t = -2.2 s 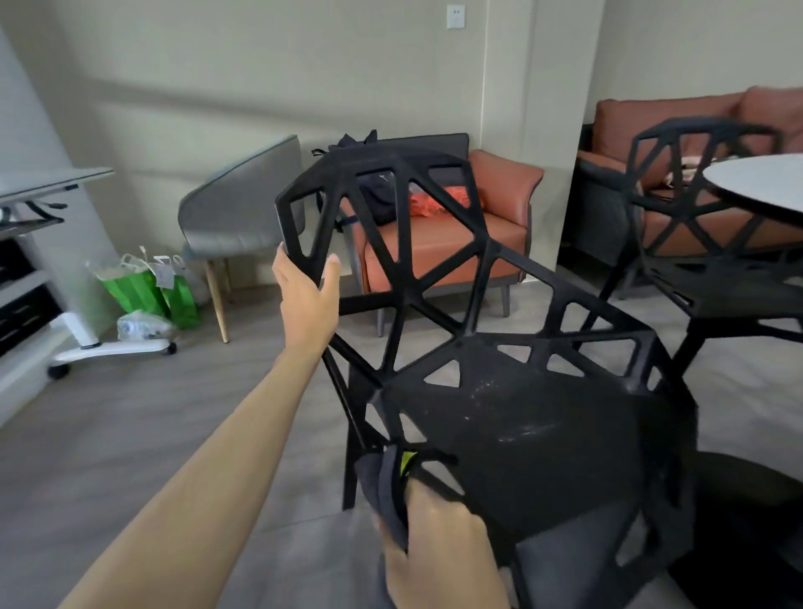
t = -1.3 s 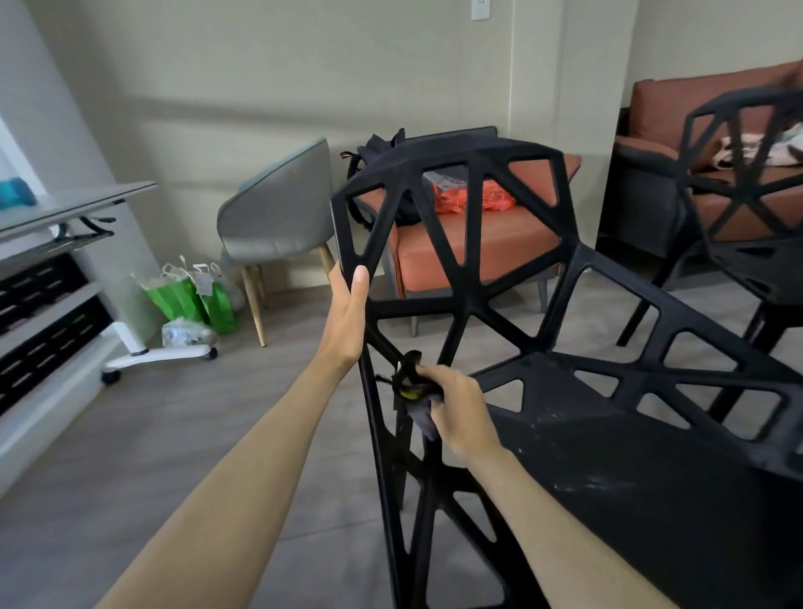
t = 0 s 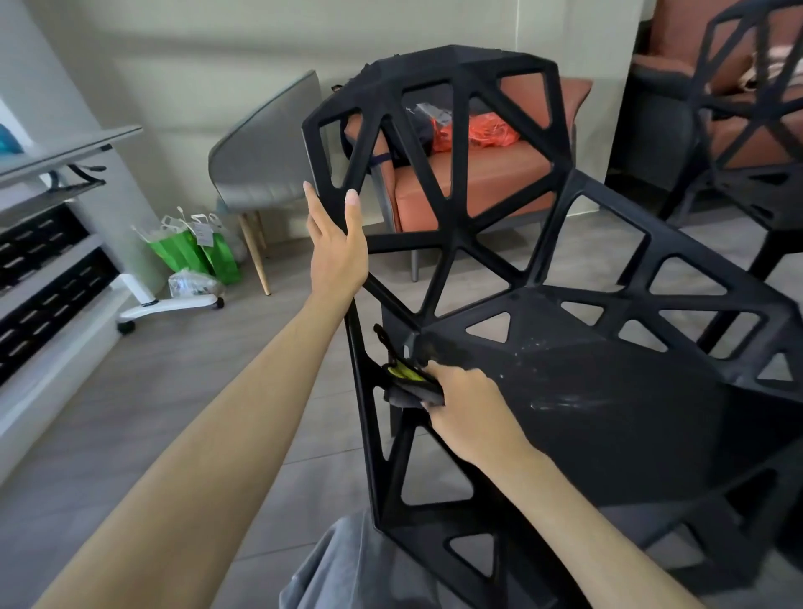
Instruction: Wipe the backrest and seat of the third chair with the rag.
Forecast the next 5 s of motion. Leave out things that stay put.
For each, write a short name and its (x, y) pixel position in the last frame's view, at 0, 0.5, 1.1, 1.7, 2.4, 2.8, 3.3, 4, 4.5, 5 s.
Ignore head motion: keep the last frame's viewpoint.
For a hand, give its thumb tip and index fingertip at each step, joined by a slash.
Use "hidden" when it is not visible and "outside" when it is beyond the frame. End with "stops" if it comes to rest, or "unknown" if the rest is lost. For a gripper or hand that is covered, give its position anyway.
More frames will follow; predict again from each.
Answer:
dark grey and yellow rag: (412, 382) (407, 397) (436, 402) (408, 508) outside (527, 561) (534, 534) (705, 473) (780, 403) (706, 409)
black geometric lattice chair: (521, 339) (515, 337) (517, 337) (517, 340) (526, 344) (522, 337) (528, 341) (538, 360) stops
left hand: (350, 192)/(306, 182) (349, 192)/(312, 185) (349, 193)/(312, 185) (354, 197)/(312, 189) (354, 200)/(312, 191) (368, 207)/(305, 193) (437, 324)/(411, 296) (472, 414)/(467, 398) (472, 416)/(463, 395) (477, 421)/(471, 407)
right hand: (435, 395)/(418, 382) (422, 404)/(398, 374) (467, 411)/(430, 394) (436, 518)/(396, 473) outside/(475, 561) (530, 594)/(518, 510) (538, 575)/(534, 495) (694, 481)/(706, 438) (768, 411)/(782, 379) (700, 421)/(695, 379)

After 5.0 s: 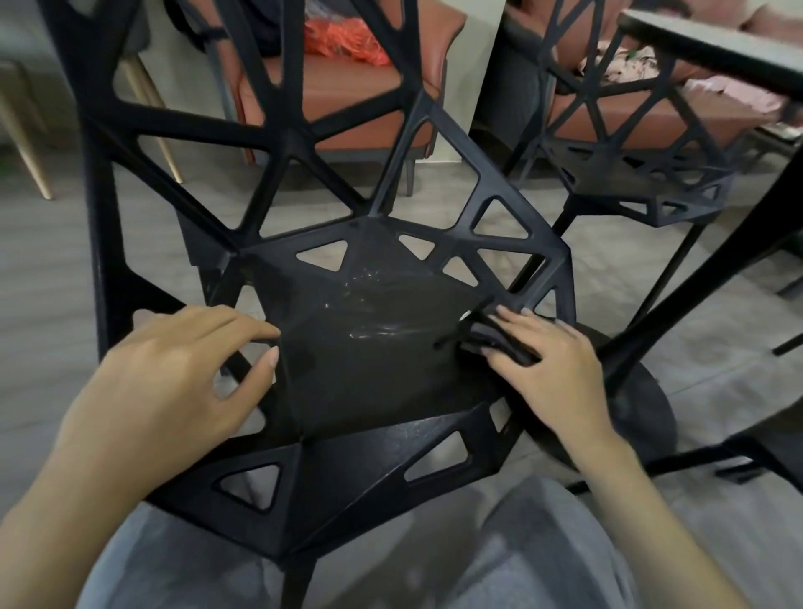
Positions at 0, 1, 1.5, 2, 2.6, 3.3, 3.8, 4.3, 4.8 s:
dark grey and yellow rag: (492, 337) (291, 357) (386, 300) (390, 263) (346, 264) (359, 228) (334, 227) (254, 281) (536, 288)
black geometric lattice chair: (345, 279) (322, 275) (309, 272) (312, 273) (305, 269) (287, 259) (286, 261) (315, 262) (343, 273)
left hand: (264, 352)/(267, 337) (204, 285)/(214, 300) (202, 288)/(203, 305) (201, 301)/(209, 294) (206, 297)/(221, 276) (209, 283)/(224, 232) (210, 294)/(224, 243) (228, 291)/(235, 242) (262, 249)/(253, 240)
right hand: (485, 347)/(489, 310) (292, 380)/(310, 347) (387, 311)/(399, 286) (390, 278)/(402, 248) (351, 274)/(356, 240) (363, 235)/(377, 212) (338, 242)/(347, 211) (258, 289)/(251, 250) (550, 313)/(538, 267)

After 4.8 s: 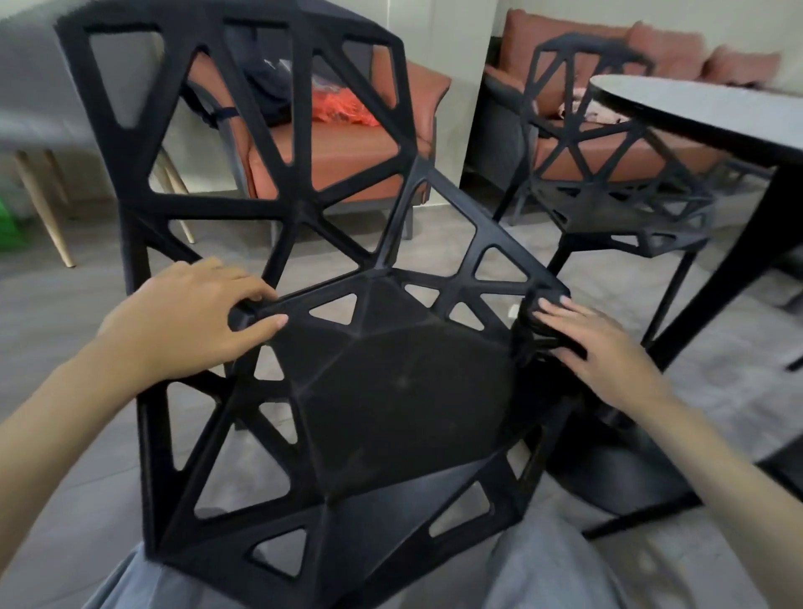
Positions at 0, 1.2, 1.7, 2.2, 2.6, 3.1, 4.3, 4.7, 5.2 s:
dark grey and yellow rag: (540, 329) (485, 299) (462, 285) (453, 287) (508, 291) (488, 329) (429, 296) (378, 280) (361, 273)
black geometric lattice chair: (358, 330) (361, 325) (361, 322) (360, 321) (359, 326) (352, 325) (332, 323) (333, 323) (324, 317)
left hand: (284, 316)/(273, 306) (288, 317)/(286, 307) (283, 314)/(281, 307) (291, 304)/(285, 302) (280, 306)/(278, 298) (287, 303)/(282, 299) (284, 300)/(275, 297) (281, 305)/(272, 300) (286, 308)/(280, 298)
right hand: (556, 352)/(539, 309) (499, 301)/(488, 280) (488, 291)/(457, 278) (476, 297)/(455, 279) (537, 291)/(504, 278) (506, 324)/(481, 303) (447, 305)/(439, 283) (397, 282)/(384, 262) (376, 276)/(364, 266)

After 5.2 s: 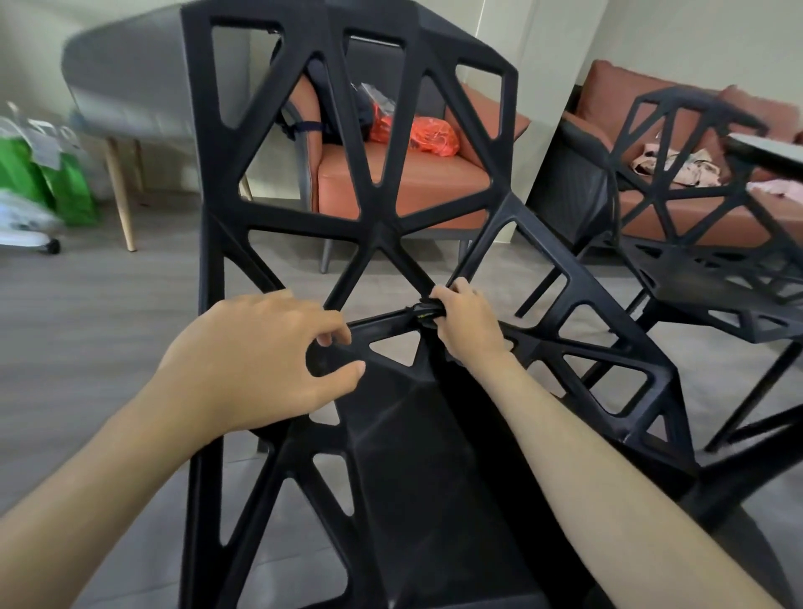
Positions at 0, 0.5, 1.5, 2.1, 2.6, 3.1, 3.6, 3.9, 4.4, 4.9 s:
dark grey and yellow rag: (429, 313) (445, 286) (487, 211) (563, 297) (650, 360) (531, 322) (504, 342) (626, 371) (466, 313) (472, 359)
black geometric lattice chair: (408, 374) (403, 370) (412, 359) (432, 366) (443, 373) (437, 371) (434, 378) (433, 376) (426, 366) (435, 381)
right hand: (446, 318)/(434, 305) (466, 298)/(455, 282) (521, 223)/(507, 203) (585, 310)/(578, 279) (665, 374)/(656, 342) (558, 335)/(542, 307) (530, 346)/(512, 323) (655, 377)/(633, 348) (483, 320)/(472, 299) (475, 368)/(469, 340)

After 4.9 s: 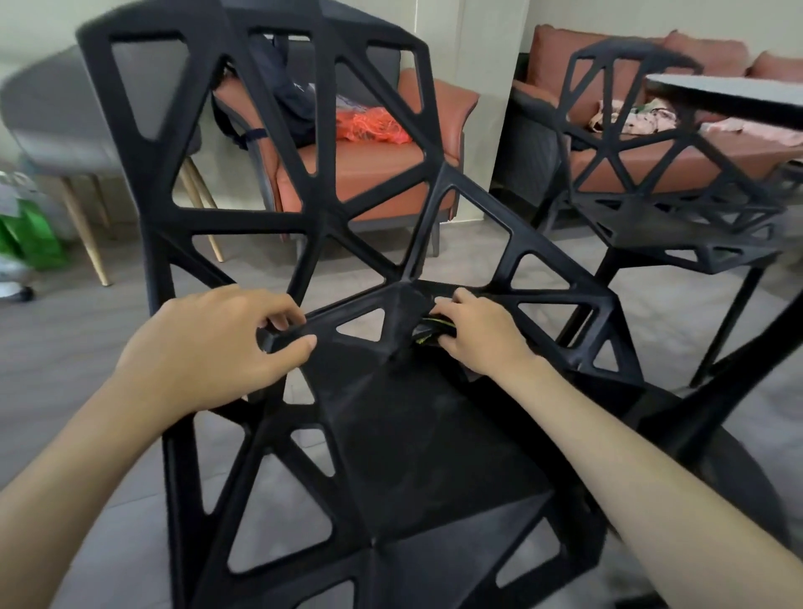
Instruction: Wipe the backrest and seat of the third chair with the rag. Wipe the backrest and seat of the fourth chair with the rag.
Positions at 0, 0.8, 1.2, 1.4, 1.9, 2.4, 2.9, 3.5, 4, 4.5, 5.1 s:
dark grey and yellow rag: (434, 329) (407, 536) (451, 451) (604, 152) outside outside outside outside outside hidden hidden
black geometric lattice chair: (383, 349) (390, 366) (378, 363) (381, 335) (380, 301) (370, 342) (383, 312) (358, 307) (436, 326) (450, 321) (450, 321)
left hand: (316, 334)/(305, 326) (296, 325)/(294, 329) (293, 217)/(303, 233) outside outside (279, 38)/outside (259, 41)/outside (194, 30)/outside (267, 45)/outside outside unknown
right hand: (437, 337)/(429, 312) (411, 587)/(413, 521) (433, 460)/(432, 405) (579, 127)/(537, 134) outside outside outside outside outside unknown

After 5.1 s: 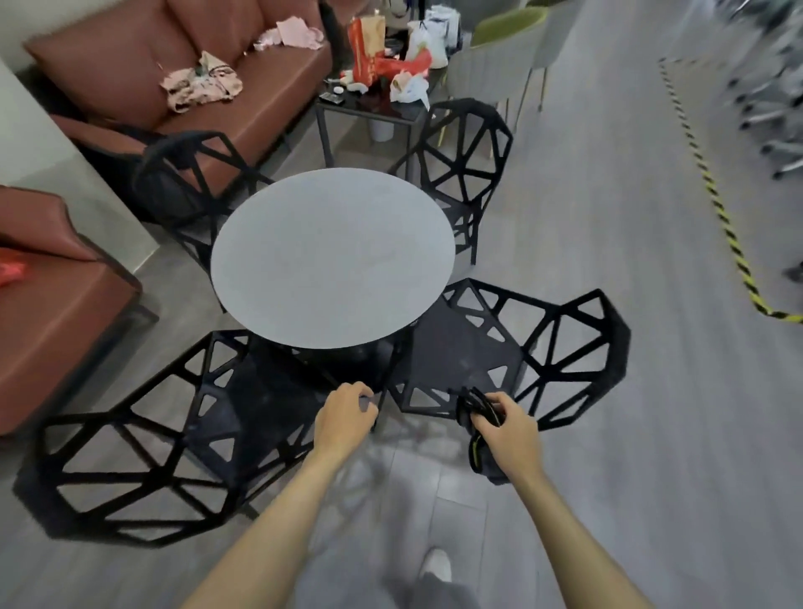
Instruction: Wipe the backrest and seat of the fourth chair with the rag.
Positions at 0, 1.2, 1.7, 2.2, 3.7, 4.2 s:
dark grey and yellow rag: (481, 431) (585, 408) (575, 419) (603, 386) (622, 325) (612, 303)
left hand: (369, 402)/(371, 393) (493, 417)/(485, 409) (518, 426)/(509, 415) (544, 395)/(538, 389) (580, 375)/(571, 381) (588, 357)/(583, 363)
right hand: (474, 416)/(475, 406) (586, 395)/(577, 392) (574, 424)/(570, 413) (609, 393)/(598, 381) (623, 327)/(610, 324) (612, 303)/(597, 304)

